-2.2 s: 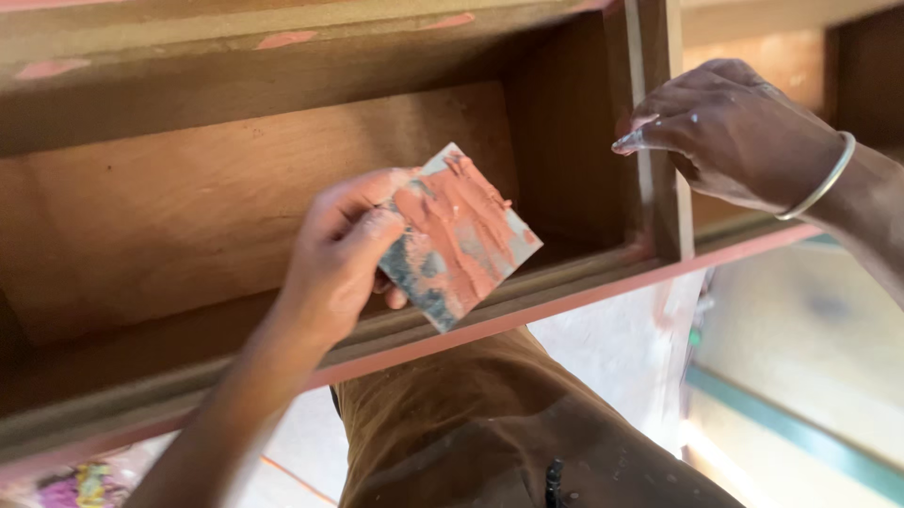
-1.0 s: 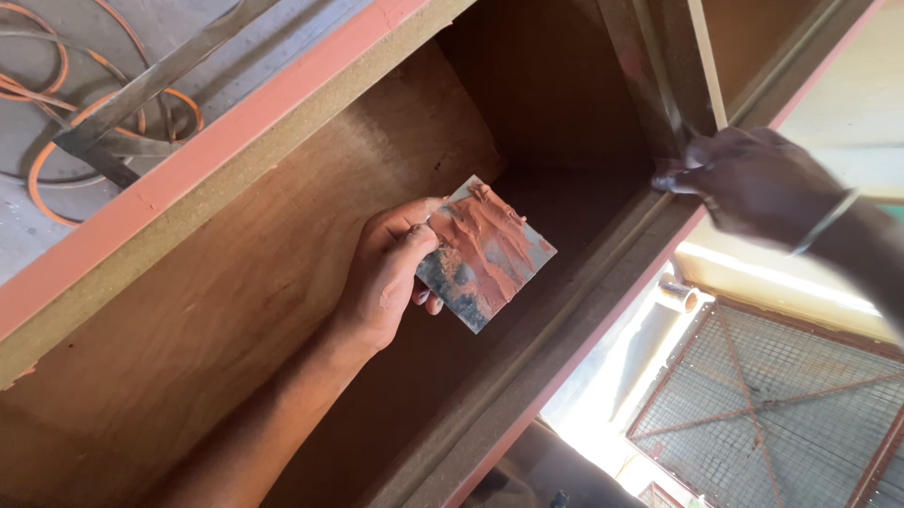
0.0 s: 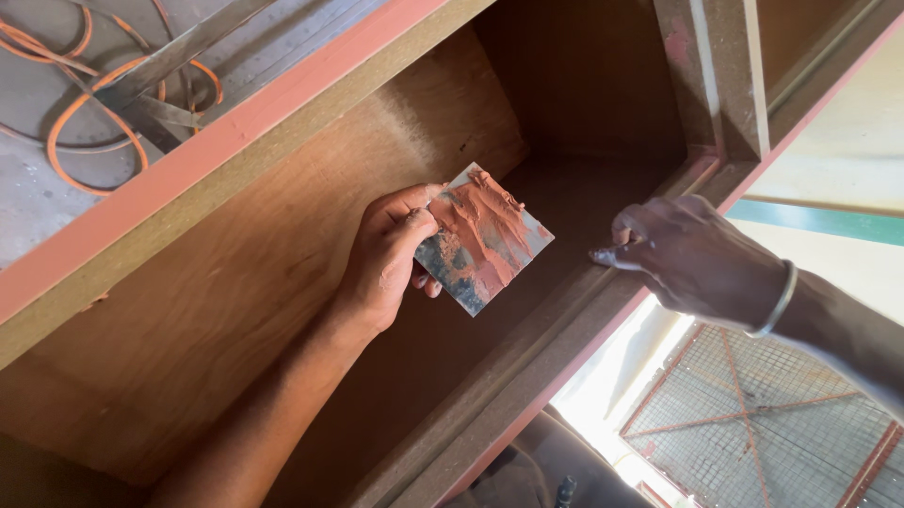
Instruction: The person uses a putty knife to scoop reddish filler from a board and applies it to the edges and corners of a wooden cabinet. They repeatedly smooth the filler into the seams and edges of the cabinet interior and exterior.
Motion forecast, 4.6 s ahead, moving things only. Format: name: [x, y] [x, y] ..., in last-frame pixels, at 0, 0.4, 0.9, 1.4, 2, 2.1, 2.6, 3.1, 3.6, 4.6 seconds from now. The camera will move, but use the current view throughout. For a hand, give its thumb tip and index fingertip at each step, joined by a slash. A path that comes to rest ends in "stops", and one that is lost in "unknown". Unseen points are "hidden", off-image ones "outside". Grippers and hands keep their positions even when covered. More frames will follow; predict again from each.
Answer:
flat metal putty knife blade: [480, 240] [485, 282] [512, 359] [411, 308] [375, 336] [377, 346] [241, 478] outside outside outside
left hand: [430, 216]/[463, 203] [437, 253]/[475, 247] [482, 314]/[519, 320] [354, 275]/[381, 275] [320, 297]/[351, 323] [321, 304]/[349, 332] [135, 470]/[167, 442] outside outside outside
right hand: [641, 267]/[600, 256] [625, 235]/[572, 217] [600, 339]/[531, 358] [542, 359]/[509, 338] [542, 357]/[508, 338] [545, 361]/[511, 350] [439, 438]/[399, 437] [399, 493]/[365, 476] [394, 481]/[358, 481] outside/[216, 498]

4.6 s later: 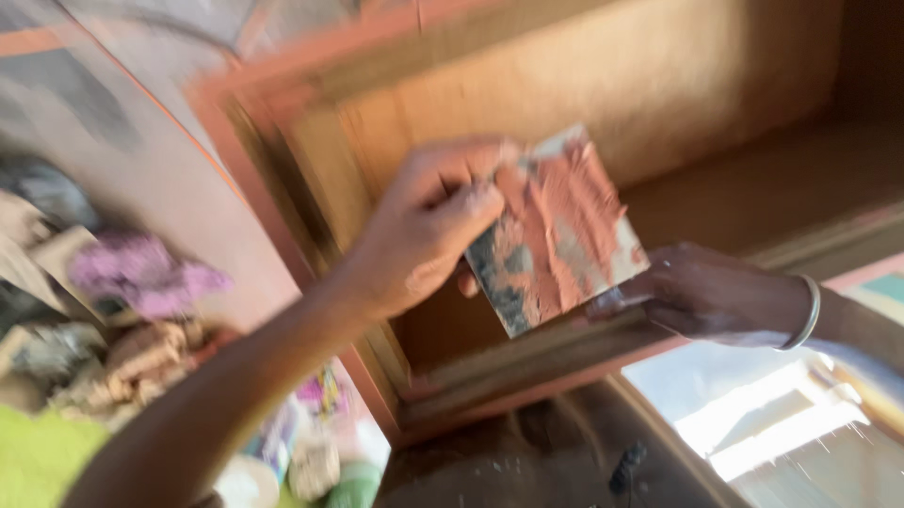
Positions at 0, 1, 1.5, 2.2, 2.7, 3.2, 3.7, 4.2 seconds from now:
flat metal putty knife blade: [551, 233] outside outside outside outside [104, 416] outside [109, 124]
left hand: [484, 200]/[506, 165] outside [710, 497]/[707, 457] outside outside [68, 355]/[106, 335] outside/[59, 79] [149, 50]/[220, 119]
right hand: [649, 317]/[606, 305] outside outside outside outside [157, 443]/[60, 411] outside [38, 222]/[51, 214]

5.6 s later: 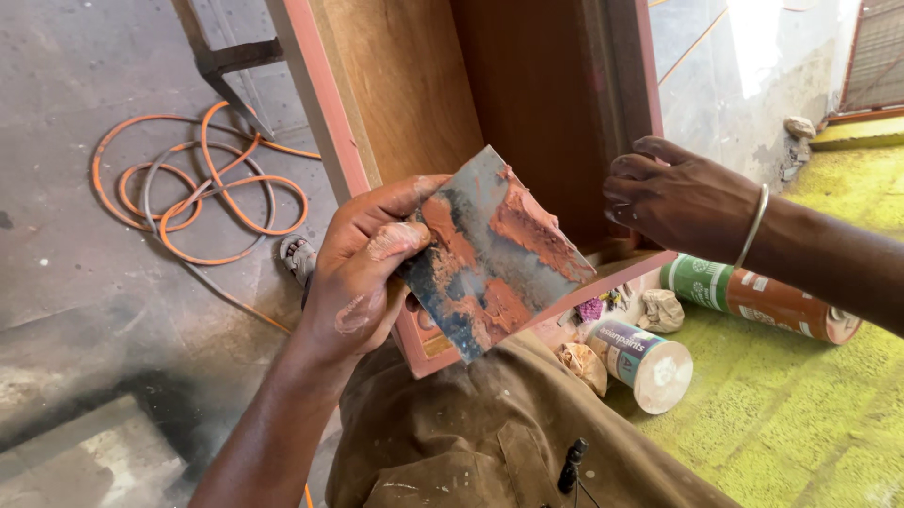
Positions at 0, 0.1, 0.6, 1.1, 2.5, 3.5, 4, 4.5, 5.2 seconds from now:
flat metal putty knife blade: [487, 255] [488, 264] [440, 362] [7, 442] hidden hidden hidden outside outside
left hand: [414, 232]/[459, 190] [417, 247]/[458, 202] [380, 307]/[428, 272] outside unknown
right hand: [637, 225]/[613, 220] [635, 227]/[614, 219] [550, 325]/[487, 327] outside unknown

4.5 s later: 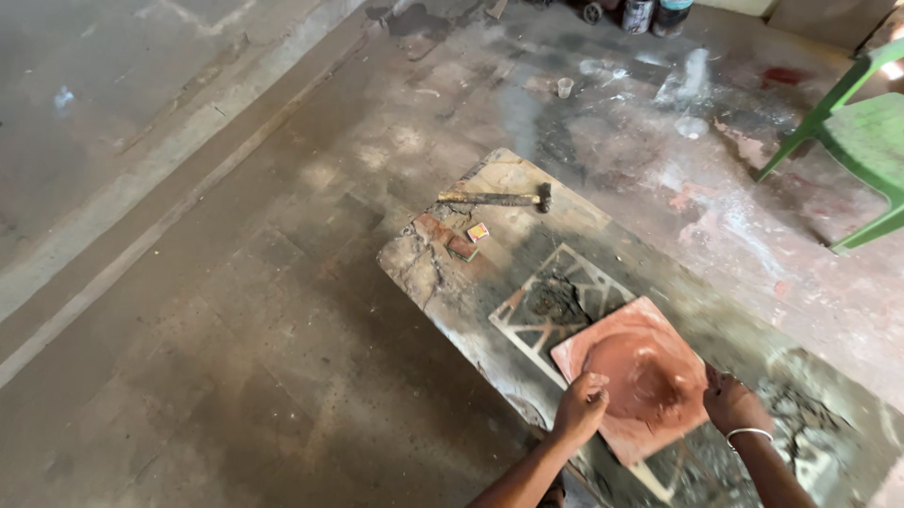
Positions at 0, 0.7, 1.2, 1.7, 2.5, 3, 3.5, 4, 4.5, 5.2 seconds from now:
flat metal putty knife blade: [685, 384] [666, 410] [651, 364] [653, 349] [617, 336] [619, 377] [674, 386] [649, 370] [640, 430] [822, 448]
left hand: [605, 392]/[604, 381] [585, 338]/[579, 336] [586, 369]/[580, 356] [582, 371]/[570, 359] [569, 382]/[566, 357] [569, 377]/[565, 350] [586, 375]/[584, 352] [592, 375]/[595, 354] [606, 397]/[609, 378] outside/[731, 482]
right hand: [710, 384]/[716, 380] [651, 370]/[657, 383] [670, 373]/[669, 357] [661, 353]/[661, 348] [636, 343]/[630, 333] [637, 406]/[637, 407] [681, 390]/[692, 392] [657, 403]/[658, 388] [656, 427]/[653, 428] [852, 481]/[831, 457]

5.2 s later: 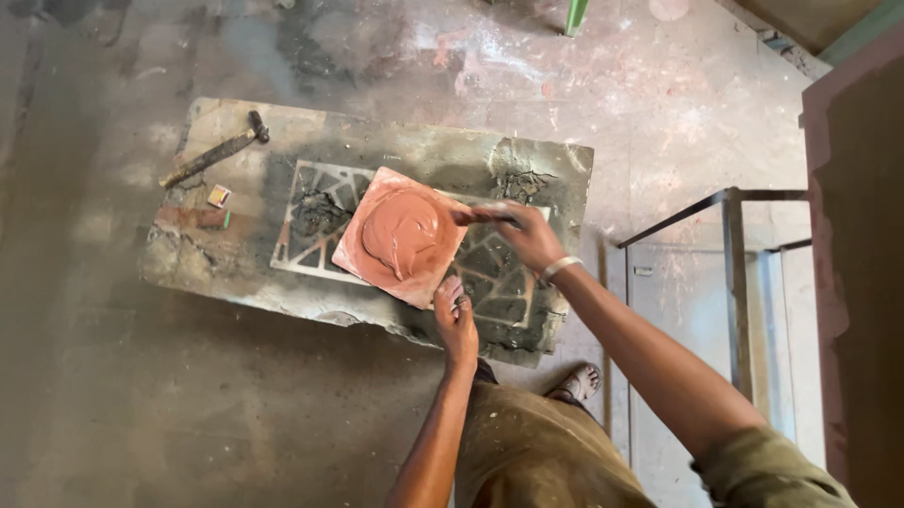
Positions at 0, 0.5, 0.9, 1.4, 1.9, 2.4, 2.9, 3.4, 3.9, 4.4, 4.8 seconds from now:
flat metal putty knife blade: [477, 214] [412, 235] [424, 283] [497, 227] outside outside outside outside outside outside outside
left hand: [465, 296]/[455, 277] [430, 299]/[422, 291] [412, 302]/[406, 296] [432, 280]/[439, 273] [853, 153]/[884, 136] outside outside outside outside outside outside
right hand: [502, 225]/[487, 217] [432, 237]/[416, 230] [445, 279]/[440, 273] [508, 220]/[493, 222] outside outside outside outside outside outside outside

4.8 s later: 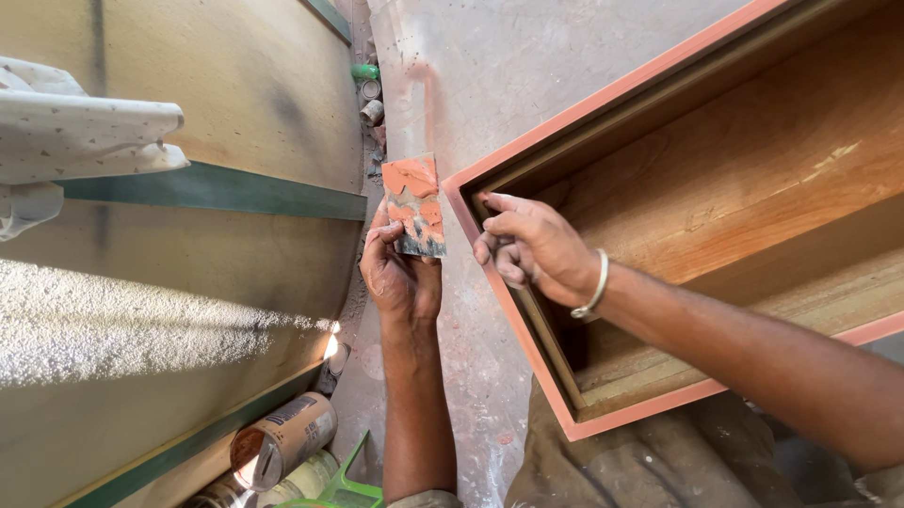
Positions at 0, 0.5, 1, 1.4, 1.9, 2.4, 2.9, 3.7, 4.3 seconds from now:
flat metal putty knife blade: [414, 206] [413, 215] [420, 235] [451, 264] [452, 299] [445, 302] [504, 313] [519, 339] [490, 303]
left hand: [393, 226]/[400, 179] [395, 235]/[398, 191] [393, 254]/[400, 211] [417, 268]/[430, 245] [424, 290]/[437, 254] [418, 298]/[431, 263] [462, 295]/[478, 263] [482, 352]/[479, 305] [453, 313]/[455, 275]
right hand: [497, 225]/[485, 198] [513, 236]/[492, 196] [537, 194]/[481, 190] [548, 214]/[521, 189] [554, 226]/[493, 202] [539, 201]/[494, 183] [560, 263]/[496, 258] [639, 330]/[598, 331] [615, 384]/[569, 394]

